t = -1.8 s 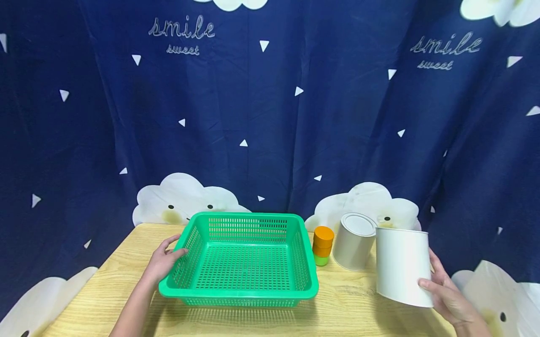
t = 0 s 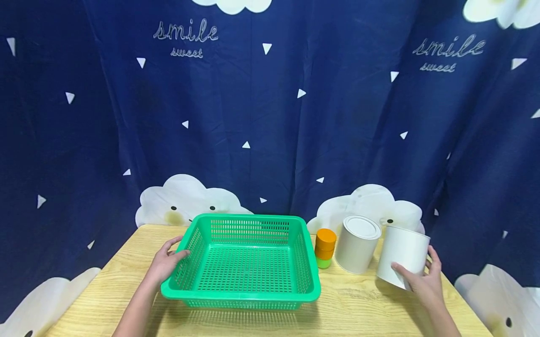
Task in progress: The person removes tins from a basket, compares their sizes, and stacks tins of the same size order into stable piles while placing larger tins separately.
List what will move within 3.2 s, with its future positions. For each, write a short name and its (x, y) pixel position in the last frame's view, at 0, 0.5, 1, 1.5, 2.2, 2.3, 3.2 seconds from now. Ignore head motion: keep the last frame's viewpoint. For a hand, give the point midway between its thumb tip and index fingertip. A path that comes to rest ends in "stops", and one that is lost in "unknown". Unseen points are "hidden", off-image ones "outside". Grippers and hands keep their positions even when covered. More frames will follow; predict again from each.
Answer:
large white tin: (402, 257) (400, 257) (401, 255) (400, 253) (397, 249) stops

